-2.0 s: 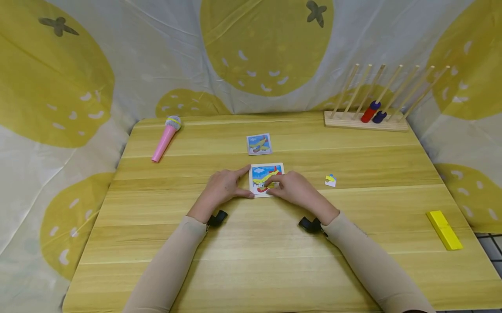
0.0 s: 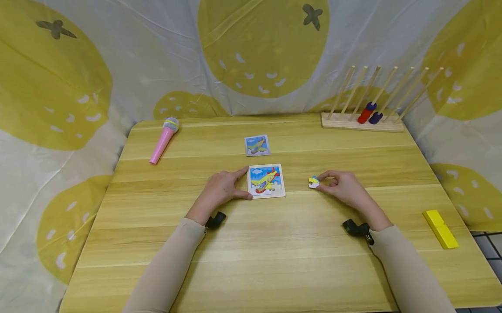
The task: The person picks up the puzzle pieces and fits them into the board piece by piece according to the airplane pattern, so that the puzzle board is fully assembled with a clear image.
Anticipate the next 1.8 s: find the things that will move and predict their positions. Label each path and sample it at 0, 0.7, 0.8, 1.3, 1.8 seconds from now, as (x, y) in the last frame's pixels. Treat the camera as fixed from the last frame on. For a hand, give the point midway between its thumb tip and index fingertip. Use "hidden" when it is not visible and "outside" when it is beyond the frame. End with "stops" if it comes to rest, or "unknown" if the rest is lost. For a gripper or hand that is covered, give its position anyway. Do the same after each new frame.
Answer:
puzzle piece with yellow, blue and white pattern: (314, 183) (274, 187) stops
right hand: (311, 185) (274, 190) (273, 190) stops

